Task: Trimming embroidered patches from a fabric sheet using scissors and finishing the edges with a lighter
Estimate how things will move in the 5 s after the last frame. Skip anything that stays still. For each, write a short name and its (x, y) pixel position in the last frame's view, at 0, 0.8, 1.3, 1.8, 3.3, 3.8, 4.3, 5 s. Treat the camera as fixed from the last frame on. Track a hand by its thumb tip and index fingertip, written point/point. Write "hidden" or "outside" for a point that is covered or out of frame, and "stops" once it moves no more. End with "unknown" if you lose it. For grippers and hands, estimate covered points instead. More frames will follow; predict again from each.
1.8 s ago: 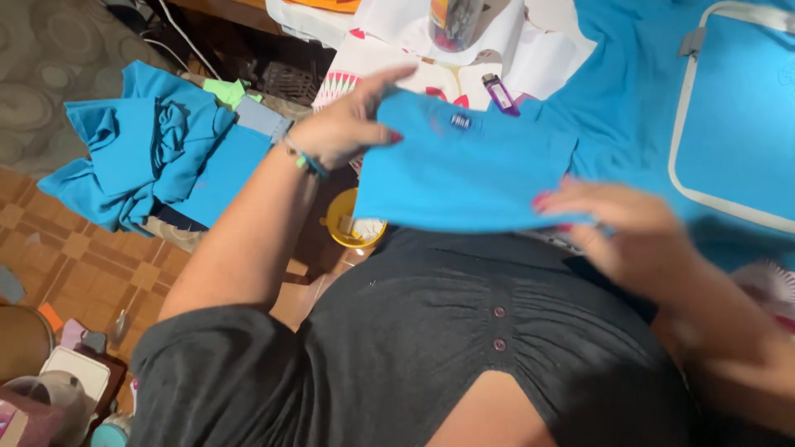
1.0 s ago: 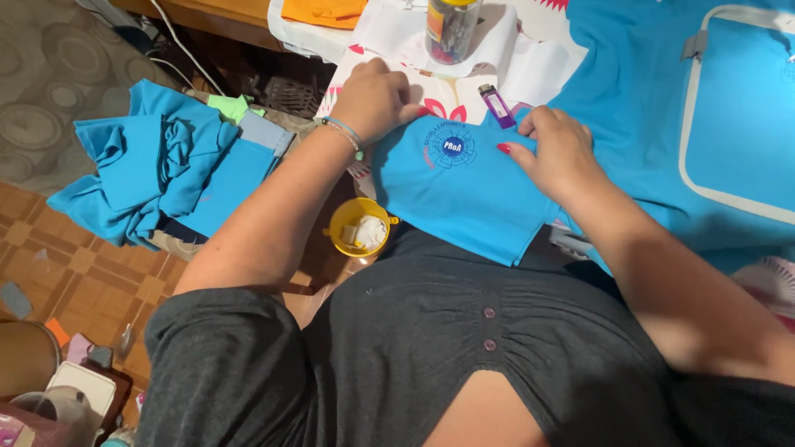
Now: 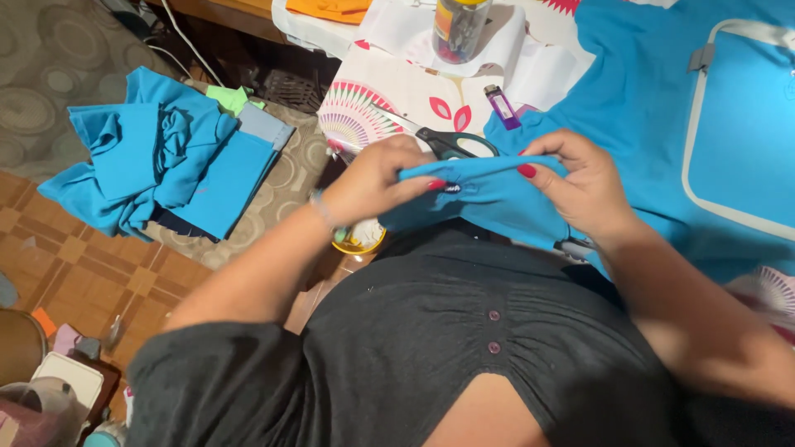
blue fabric piece with embroidered logo: (478, 192) (372, 112) (391, 122) (399, 120) (402, 120) (406, 141) (357, 110) (377, 97)
purple lighter: (502, 107) (486, 82) (462, 138) (456, 140) (469, 137) (468, 137) (451, 125) (459, 132)
black-handled scissors: (437, 138) (437, 138) (437, 138) (437, 138) (437, 138) (437, 138) (434, 102) (452, 98)
left hand: (437, 184)/(439, 174) (384, 128)/(384, 119) (417, 134)/(414, 122) (424, 136)/(423, 121) (432, 137)/(434, 123) (406, 108)/(404, 92) (362, 82)/(359, 60) (420, 120)/(423, 105)
right hand: (522, 164)/(524, 149) (495, 99)/(484, 62) (462, 134)/(443, 113) (459, 123)/(448, 120) (472, 124)/(459, 111) (472, 132)/(458, 120) (448, 137)/(445, 117) (457, 125)/(445, 105)

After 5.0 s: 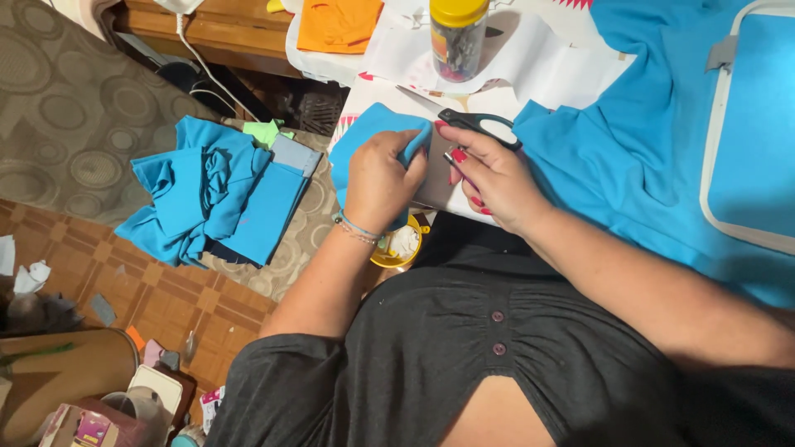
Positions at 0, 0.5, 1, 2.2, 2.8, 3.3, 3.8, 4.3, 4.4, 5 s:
blue fabric piece with embroidered logo: (376, 134) (382, 137) (386, 136) (389, 136) (420, 212) (422, 248) (456, 154) (446, 139) stops
purple lighter: (457, 164) (473, 160) (473, 160) (473, 158) (497, 127) (518, 100) stops
left hand: (421, 152)/(424, 135) (435, 159)/(438, 142) (438, 158)/(441, 142) (442, 156)/(444, 141) (413, 188)/(418, 172) (344, 270)/(352, 252) (319, 107)/(314, 94) (288, 188)/(281, 177) (271, 225)/(260, 216) (269, 248)/(264, 232)
right hand: (459, 153)/(446, 133) (473, 140)/(461, 138) (473, 136)/(464, 136) (469, 136)/(471, 133) (508, 131)/(513, 90) (396, 262)/(385, 246) (455, 137)/(457, 123) (389, 215)/(375, 149) (382, 220)/(370, 153) (380, 216)/(372, 153)

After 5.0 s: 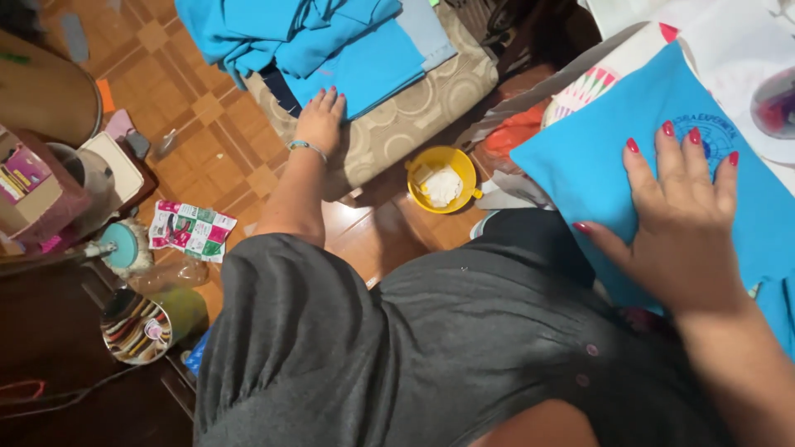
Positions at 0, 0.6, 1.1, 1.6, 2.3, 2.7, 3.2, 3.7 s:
blue fabric piece with embroidered logo: (363, 72) (368, 68) (363, 31) (381, 60) (603, 299) (643, 277) (640, 190) (682, 181)
left hand: (339, 118)/(343, 95) (349, 119)/(343, 84) (315, 38)/(320, 29) (427, 8)/(395, 1) (550, 214)/(548, 204) (646, 175)/(633, 164) (701, 72)/(659, 60) (614, 64)/(612, 23)
right hand: (580, 228)/(631, 150) (581, 224)/(631, 146) (584, 221)/(634, 139) (609, 246)/(611, 204) (779, 306)/(652, 248) outside (787, 247)/(783, 247) (774, 256)/outside

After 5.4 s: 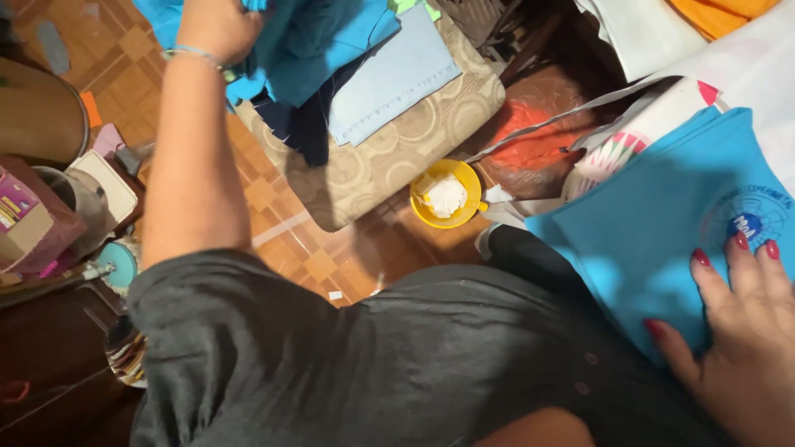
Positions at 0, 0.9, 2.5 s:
plain folded blue fabric piece: hidden (413, 91) (429, 87)
left hand: (295, 34)/outside (400, 173)/(408, 130) (451, 135)/(438, 110)
right hand: (654, 326)/(699, 261) (654, 321)/(699, 255) (655, 322)/(718, 266)

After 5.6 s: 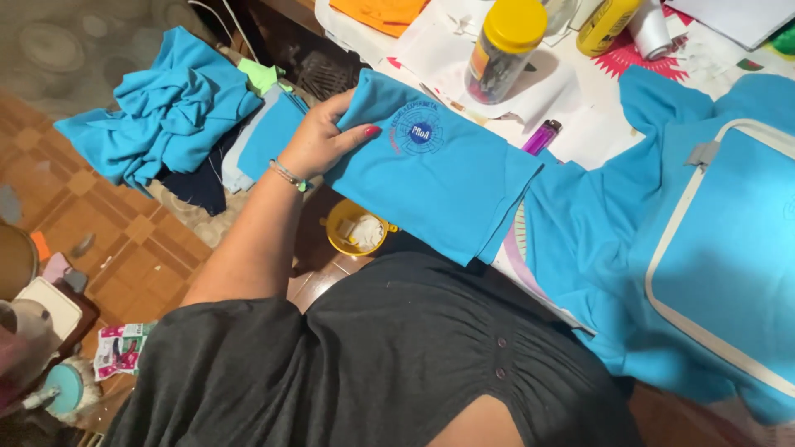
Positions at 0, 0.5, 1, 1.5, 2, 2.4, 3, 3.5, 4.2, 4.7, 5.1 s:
blue fabric piece with embroidered logo: (435, 168) (438, 167) (430, 168) (428, 172) (431, 180) (447, 187) (459, 190) (459, 192) (461, 196) stops
purple lighter: (540, 138) (540, 138) (540, 138) (540, 138) (540, 138) (540, 138) (540, 138) (540, 138) (537, 131) (546, 123) (572, 101)
left hand: (379, 131)/(380, 94) (383, 130)/(381, 88) (383, 104)/(378, 110) (411, 135)/(401, 106) (426, 140)/(417, 104) (442, 148)/(436, 111) (452, 153)/(443, 116) (454, 158)/(446, 121) (456, 159)/(451, 127) (455, 166)/(452, 130) (456, 165)/(453, 123)

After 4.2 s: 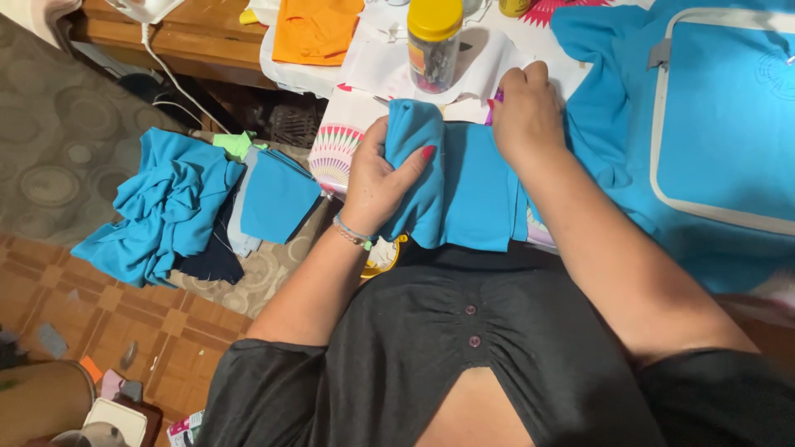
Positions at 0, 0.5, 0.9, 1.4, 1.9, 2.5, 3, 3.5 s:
purple lighter: (497, 99) (503, 90) (515, 61) (485, 118) (469, 146) (456, 158) (455, 163) (464, 150)
right hand: (496, 101)/(508, 85) (493, 103)/(515, 78) (513, 74)/(518, 54) (491, 112)/(474, 98) (464, 139)/(459, 159) (462, 146)/(457, 152) (458, 149)/(455, 154) (447, 155)/(465, 147)

